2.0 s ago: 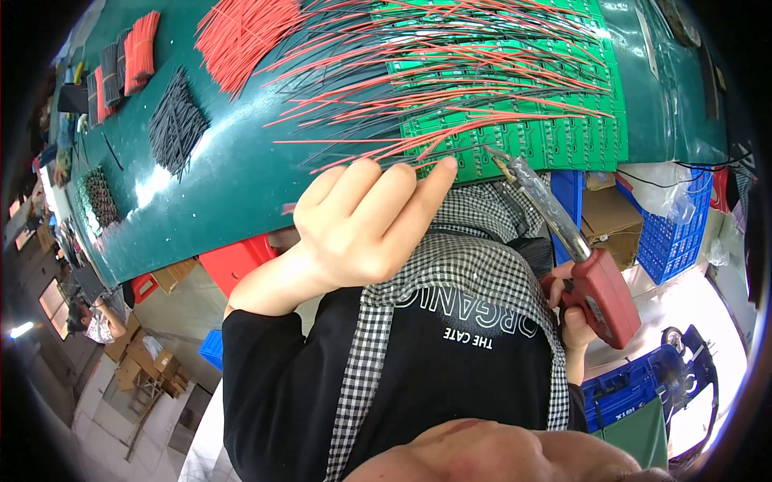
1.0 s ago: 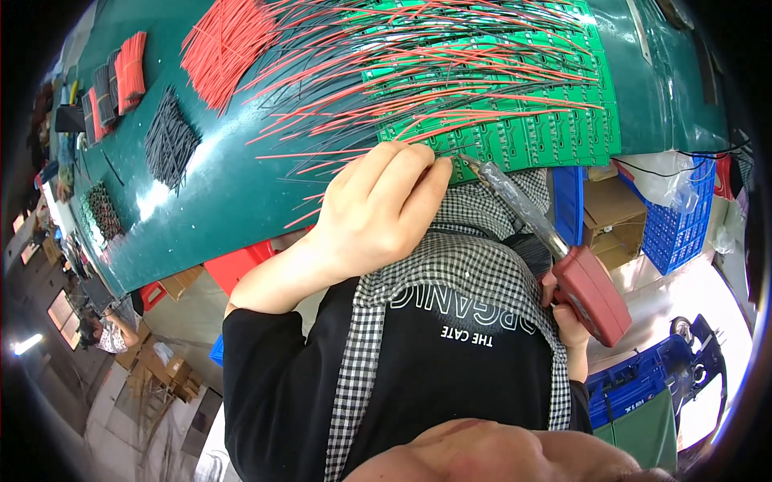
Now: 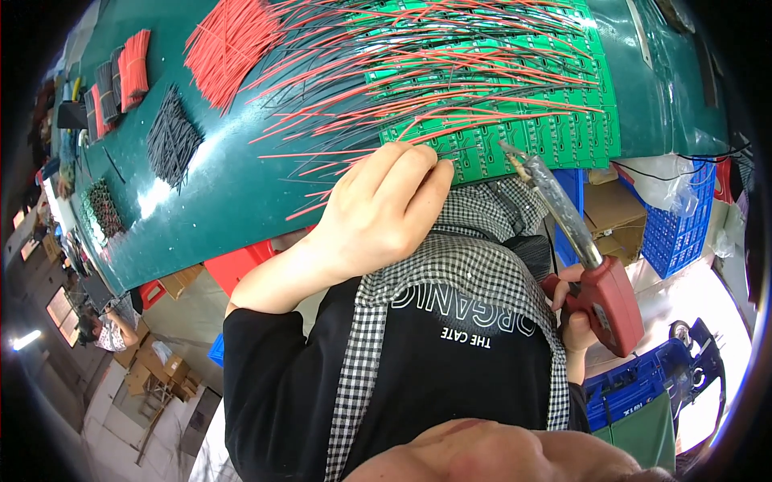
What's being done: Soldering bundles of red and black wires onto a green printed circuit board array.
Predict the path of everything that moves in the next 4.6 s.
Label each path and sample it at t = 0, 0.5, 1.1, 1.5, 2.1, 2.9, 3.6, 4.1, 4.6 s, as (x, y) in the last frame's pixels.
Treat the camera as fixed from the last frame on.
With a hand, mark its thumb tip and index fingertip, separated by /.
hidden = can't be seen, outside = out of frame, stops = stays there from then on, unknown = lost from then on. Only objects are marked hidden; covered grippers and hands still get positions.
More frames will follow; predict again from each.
red soldering gun: (601, 280) (626, 269) (637, 262) (642, 253) (637, 261) (639, 262) (632, 257) stops
small bunch of black wires: hidden hidden hidden hidden (158, 114) (169, 156) (179, 144) (175, 140) (165, 129)
left hand: (422, 187)/(446, 159) (410, 192)/(433, 163) (197, 93)/(176, 80) (183, 127)/(170, 108) (161, 121)/(159, 111) (160, 149)/(158, 140) (177, 138)/(178, 133) (167, 134)/(168, 130) (162, 134)/(160, 129)
right hand: (570, 318)/(578, 265) (599, 312)/(606, 243) (606, 306)/(614, 248) (610, 294)/(628, 244) (607, 298)/(619, 250) (605, 299)/(617, 252) (600, 297)/(609, 248) (599, 301)/(614, 246) (599, 300)/(615, 241)

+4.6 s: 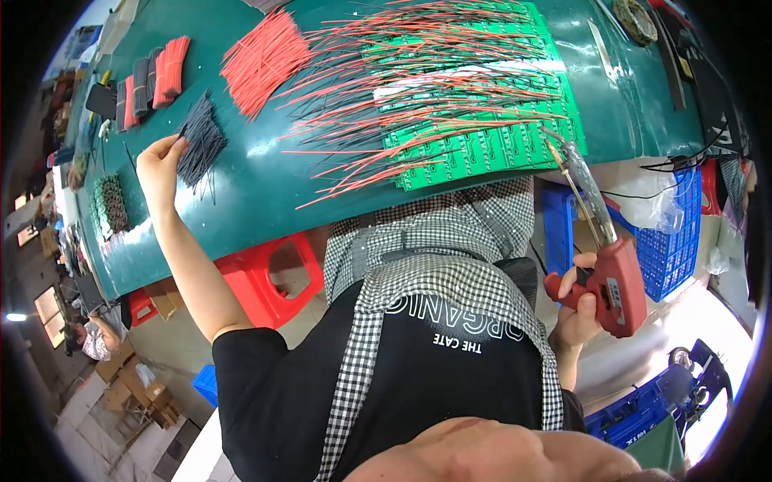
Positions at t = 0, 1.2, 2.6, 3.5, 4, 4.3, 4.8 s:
red soldering gun: (615, 259) (601, 269) (582, 284) (577, 284) (576, 283) (568, 286) (590, 277)
left hand: (179, 139)/(178, 135) (434, 188)/(470, 159) (438, 191)/(459, 167) (452, 188)/(473, 162) (449, 190)/(471, 166) (447, 190)/(469, 166) (455, 187)/(478, 160)
right hand: (588, 297)/(599, 245) (567, 305)/(576, 256) (547, 322)/(553, 284) (544, 324)/(569, 269) (543, 318)/(567, 268) (539, 326)/(559, 278) (564, 314)/(555, 278)

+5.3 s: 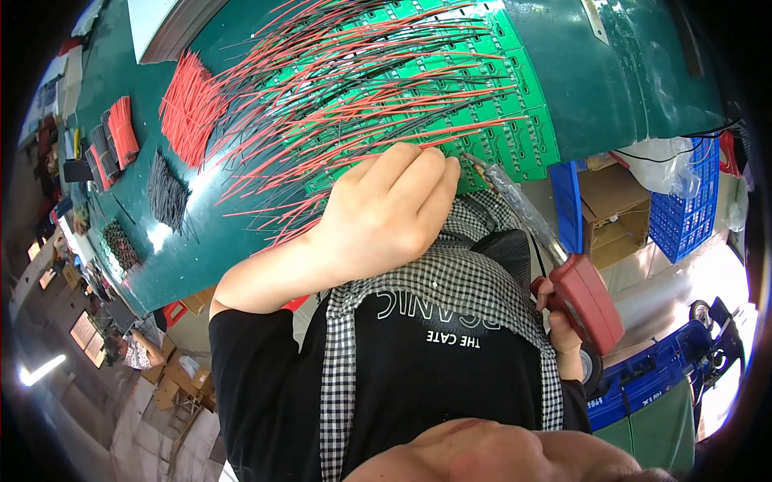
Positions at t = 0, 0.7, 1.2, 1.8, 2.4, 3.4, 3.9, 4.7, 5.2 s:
red soldering gun: (577, 275) (587, 275) (581, 278) (579, 277) (588, 277) (576, 275) (597, 275) (581, 273) (597, 280)
right hand: (532, 320)/(565, 256) (557, 321)/(555, 262) (541, 322)/(570, 256) (536, 320)/(561, 261) (556, 316)/(563, 261) (534, 314)/(569, 256) (567, 318)/(569, 254) (540, 314)/(574, 254) (553, 319)/(568, 264)

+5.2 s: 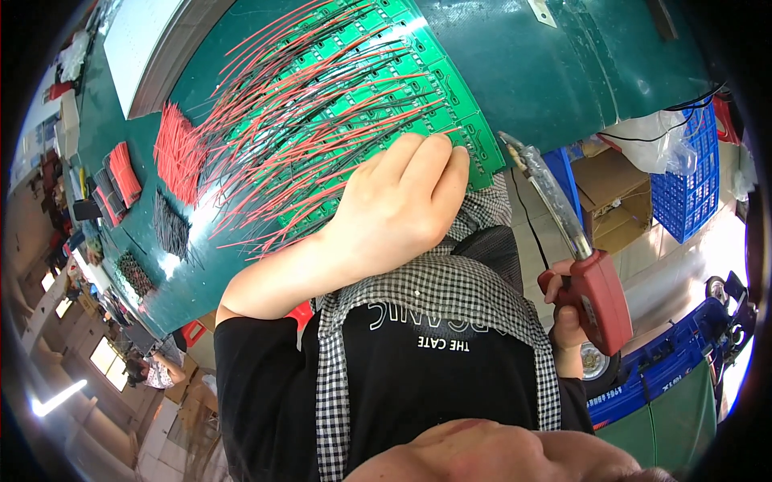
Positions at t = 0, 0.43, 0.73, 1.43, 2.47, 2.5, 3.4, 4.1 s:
red soldering gun: (592, 272) (600, 280) (553, 282) (548, 269) (539, 277) (542, 276) (551, 265) (549, 272)
left hand: (434, 182)/(458, 149) (419, 178)/(444, 151) (323, 233)/(323, 212) (347, 238)/(349, 219) (352, 230)/(352, 209) (352, 230)/(352, 209) (362, 217)/(367, 203) (366, 218)/(370, 202)
right hand: (548, 316)/(563, 258) (563, 330)/(574, 263) (520, 324)/(543, 263) (511, 320)/(531, 263) (501, 320)/(526, 266) (503, 321)/(524, 268) (515, 313)/(538, 255) (510, 315)/(540, 257)

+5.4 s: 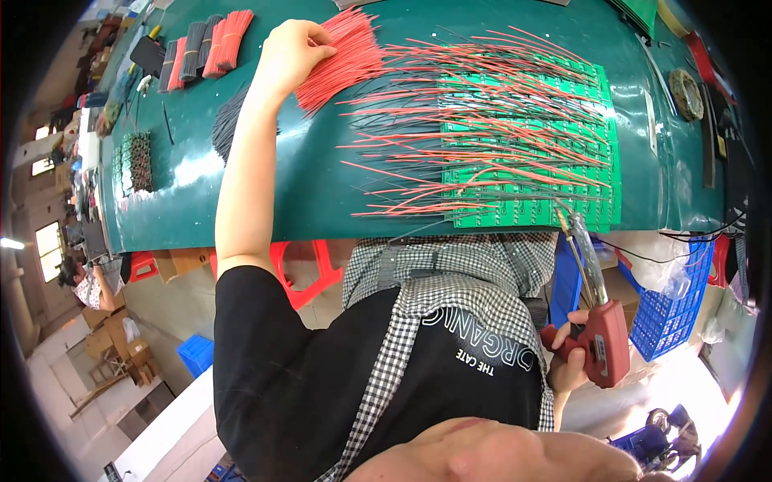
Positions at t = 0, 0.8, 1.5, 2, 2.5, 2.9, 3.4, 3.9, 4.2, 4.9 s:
red soldering gun: (604, 319) (608, 319) (579, 266) (611, 307) (575, 332) (568, 329) (574, 331) (582, 333) (576, 332) (576, 328)
small bunch of red wires: (326, 51) (301, 104) (506, 288) (513, 197) (442, 208) stops
left hand: (330, 48)/(325, 41) (313, 112)/(316, 101) (510, 291)/(510, 296) (493, 199)/(518, 196) (464, 224)/(491, 207) (464, 227)/(489, 213) (484, 224)/(484, 218) (468, 229)/(491, 213) stops
right hand: (576, 352)/(591, 306) (579, 355)/(590, 309) (560, 286)/(590, 263) (573, 312)/(603, 297) (538, 362)/(571, 316) (531, 361)/(558, 320) (539, 363)/(570, 318) (544, 367)/(569, 320) (541, 363)/(572, 316) (539, 361)/(568, 315)

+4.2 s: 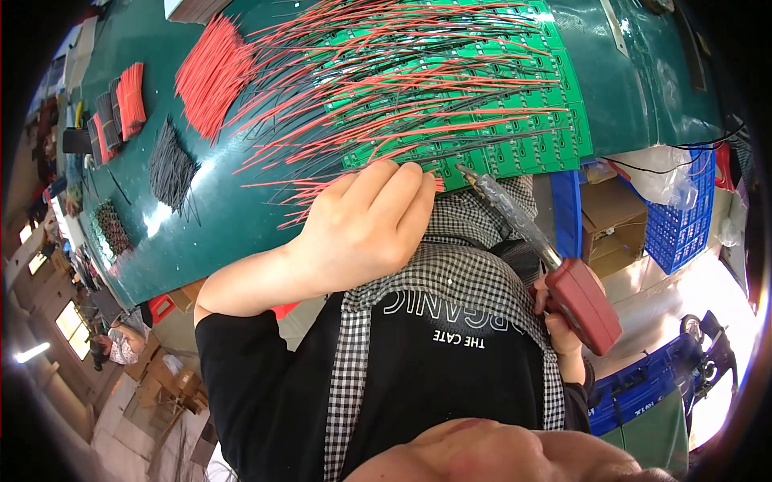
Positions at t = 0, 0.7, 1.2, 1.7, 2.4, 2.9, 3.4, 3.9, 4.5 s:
red soldering gun: (569, 278) (569, 272) (581, 273) (565, 272) (581, 276) (583, 276) (572, 277) (594, 275) (585, 274)
small bunch of red wires: (365, 189) (366, 190) (374, 188) (377, 186) (377, 186) (401, 181) (402, 180) (409, 177) (419, 172)
left hand: (401, 201)/(421, 177) (406, 199)/(426, 175) (413, 201)/(436, 174) (413, 202)/(440, 175) (416, 199)/(439, 174) (436, 193)/(461, 168) (437, 191)/(462, 165) (450, 188)/(473, 162) (451, 184)/(480, 159)
right hand: (534, 320)/(562, 259) (532, 317)/(559, 258) (545, 316)/(562, 255) (534, 313)/(558, 259) (542, 321)/(570, 257) (544, 319)/(571, 260) (540, 316)/(567, 260) (564, 313)/(568, 258) (549, 315)/(575, 260)

